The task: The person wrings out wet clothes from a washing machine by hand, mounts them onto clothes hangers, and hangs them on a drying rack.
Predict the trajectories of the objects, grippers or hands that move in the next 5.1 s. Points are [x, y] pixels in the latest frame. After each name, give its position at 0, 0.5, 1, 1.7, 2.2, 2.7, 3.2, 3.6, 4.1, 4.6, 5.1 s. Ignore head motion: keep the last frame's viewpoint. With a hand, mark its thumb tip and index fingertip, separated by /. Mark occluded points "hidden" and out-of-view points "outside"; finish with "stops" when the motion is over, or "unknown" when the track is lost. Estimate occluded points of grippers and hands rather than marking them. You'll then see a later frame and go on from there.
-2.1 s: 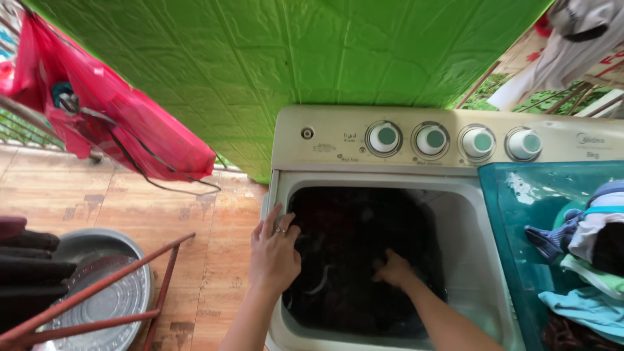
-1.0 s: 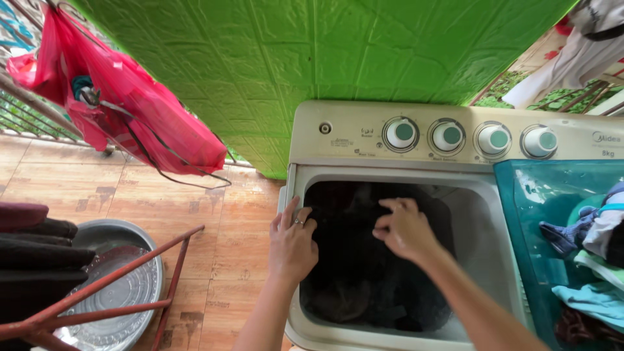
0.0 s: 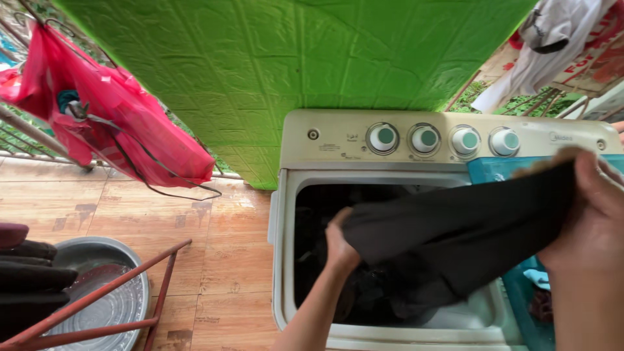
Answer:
black T-shirt: [458, 234] [375, 245] [374, 240] [365, 245] [358, 256] [396, 203] [387, 217] [364, 258] [381, 231] [384, 199] [397, 237]
left hand: [372, 227]/[368, 209] [376, 222]/[364, 199] [346, 240]/[350, 212] [334, 261]/[336, 232] [336, 247]/[333, 235] [347, 199]/[359, 173] [343, 227]/[357, 197] [333, 274]/[344, 253] [356, 230]/[363, 215] [386, 287]/[342, 211] [367, 196]/[369, 189]
right hand: [571, 171]/[547, 175] [415, 240]/[412, 242] [409, 223]/[408, 214] [393, 264]/[385, 231] [380, 267]/[382, 247] [437, 217]/[440, 178] [432, 226]/[421, 200] [381, 267]/[384, 246] [382, 260]/[399, 219] [393, 184]/[400, 160] [446, 225]/[434, 233]

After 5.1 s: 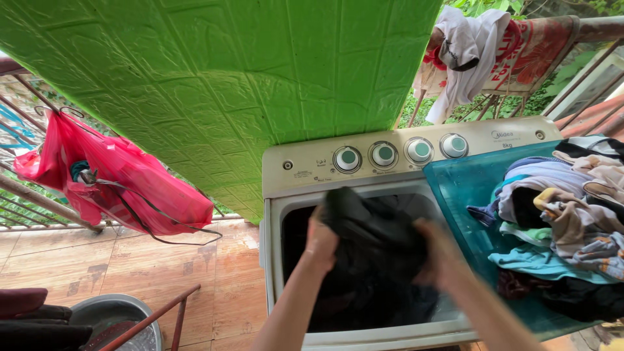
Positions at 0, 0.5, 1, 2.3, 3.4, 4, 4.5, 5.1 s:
black T-shirt: [375, 239] [345, 237] [350, 261] [350, 262] [309, 267] outside hidden hidden
left hand: [342, 207]/[345, 200] [306, 230]/[317, 208] [297, 234]/[328, 223] [386, 229]/[374, 239] [248, 233]/[274, 237] outside unknown
right hand: [415, 221]/[410, 232] [388, 232]/[366, 229] [378, 241]/[358, 243] [328, 319]/[330, 310] [328, 235]/[319, 235] outside unknown

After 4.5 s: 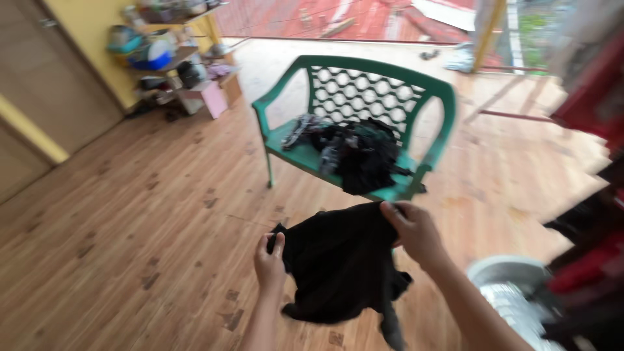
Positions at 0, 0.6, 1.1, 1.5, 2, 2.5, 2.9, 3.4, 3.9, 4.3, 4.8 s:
black T-shirt: [339, 263] [333, 195] [284, 139] [257, 163] [235, 169] [248, 102] [249, 87] [252, 129] [330, 128] [401, 137] [422, 136]
black plastic hanger: hidden hidden [306, 110] [306, 110] [308, 126] [297, 57] [271, 42] [268, 53] [338, 77] [404, 76] [457, 42]
left hand: [282, 228]/[282, 235] [307, 144]/[294, 143] [248, 118]/[246, 114] [223, 135]/[228, 143] [220, 151]/[218, 147] [224, 64]/[225, 65] [237, 22]/[225, 27] [251, 35]/[250, 43] [300, 43]/[308, 54] [386, 62]/[387, 68] [446, 44]/[451, 43]
right hand: [382, 201]/[383, 210] [310, 115]/[317, 114] [299, 69]/[304, 73] [295, 114]/[295, 119] [324, 122]/[328, 130] [318, 64]/[317, 66] [290, 19]/[288, 20] [292, 62]/[275, 67] [352, 81]/[353, 96] [406, 73]/[411, 89] [465, 37]/[454, 64]

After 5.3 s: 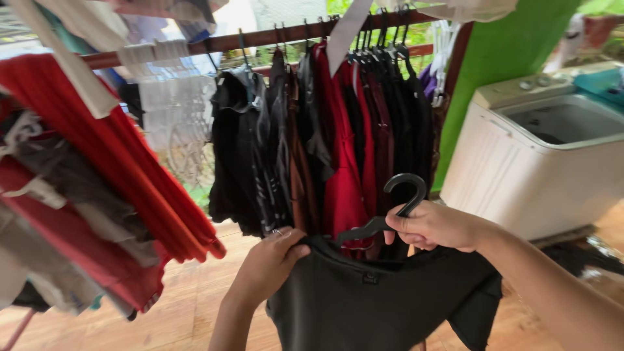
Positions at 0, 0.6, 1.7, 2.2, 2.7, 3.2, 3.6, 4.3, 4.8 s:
black T-shirt: [375, 302] [395, 281] [366, 253] [252, 222] [219, 187] [201, 178] [201, 178] hidden hidden
black plastic hanger: [371, 229] [383, 208] [375, 199] [247, 170] [216, 93] [213, 77] hidden hidden hidden
black top on a hanger: [234, 161] [234, 161] [234, 161] [241, 152] [224, 134] [209, 150] [216, 157] hidden hidden
left hand: [312, 248]/[308, 237] [378, 217]/[374, 195] [357, 183]/[356, 179] [225, 116]/[223, 102] [199, 110]/[204, 104] [201, 121]/[194, 81] [231, 91]/[213, 69] [352, 181]/[347, 168] [532, 201]/[513, 188]
right hand: [387, 216]/[394, 243] [382, 213]/[388, 228] [395, 215]/[384, 222] [269, 194]/[257, 200] [210, 96]/[214, 101] [223, 83]/[229, 71] [332, 106]/[332, 99] [574, 260]/[565, 258] outside

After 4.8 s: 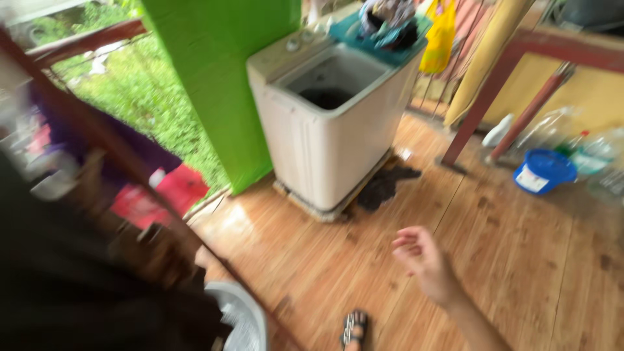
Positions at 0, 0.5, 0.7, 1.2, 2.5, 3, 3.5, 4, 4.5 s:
maroon garment: hidden hidden hidden hidden hidden [322, 65] [324, 132] [314, 74] [327, 35]
left hand: [308, 242]/[291, 219] [364, 140]/[346, 124] [353, 109]/[332, 95] [306, 99]/[301, 91] [301, 110]/[297, 106] [301, 106]/[296, 103] [299, 104]/[298, 103] [334, 106]/[300, 101] [305, 73]/[292, 72]
right hand: [400, 249]/[402, 236] [387, 151]/[399, 126] [385, 132]/[392, 111] [355, 79]/[356, 72] [317, 132]/[321, 130] [317, 56]/[318, 58] [324, 131]/[316, 128] [313, 63]/[314, 63] outside/[335, 1]

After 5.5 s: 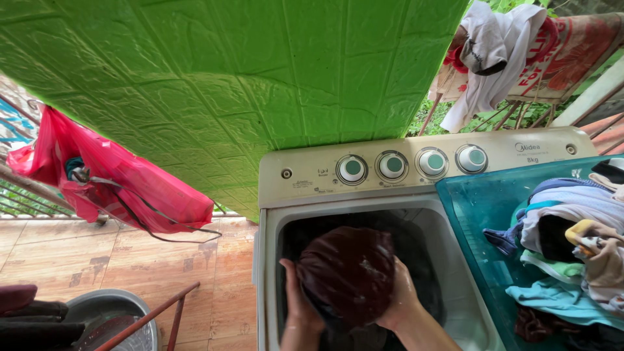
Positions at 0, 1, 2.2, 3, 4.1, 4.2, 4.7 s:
maroon garment: [346, 273] [341, 264] [323, 280] outside hidden hidden hidden
left hand: [282, 262]/[314, 255] [335, 224]/[359, 243] [360, 259]/[355, 257] unknown
right hand: [379, 248]/[356, 246] [353, 305]/[369, 308] [325, 343]/[326, 337] outside unknown

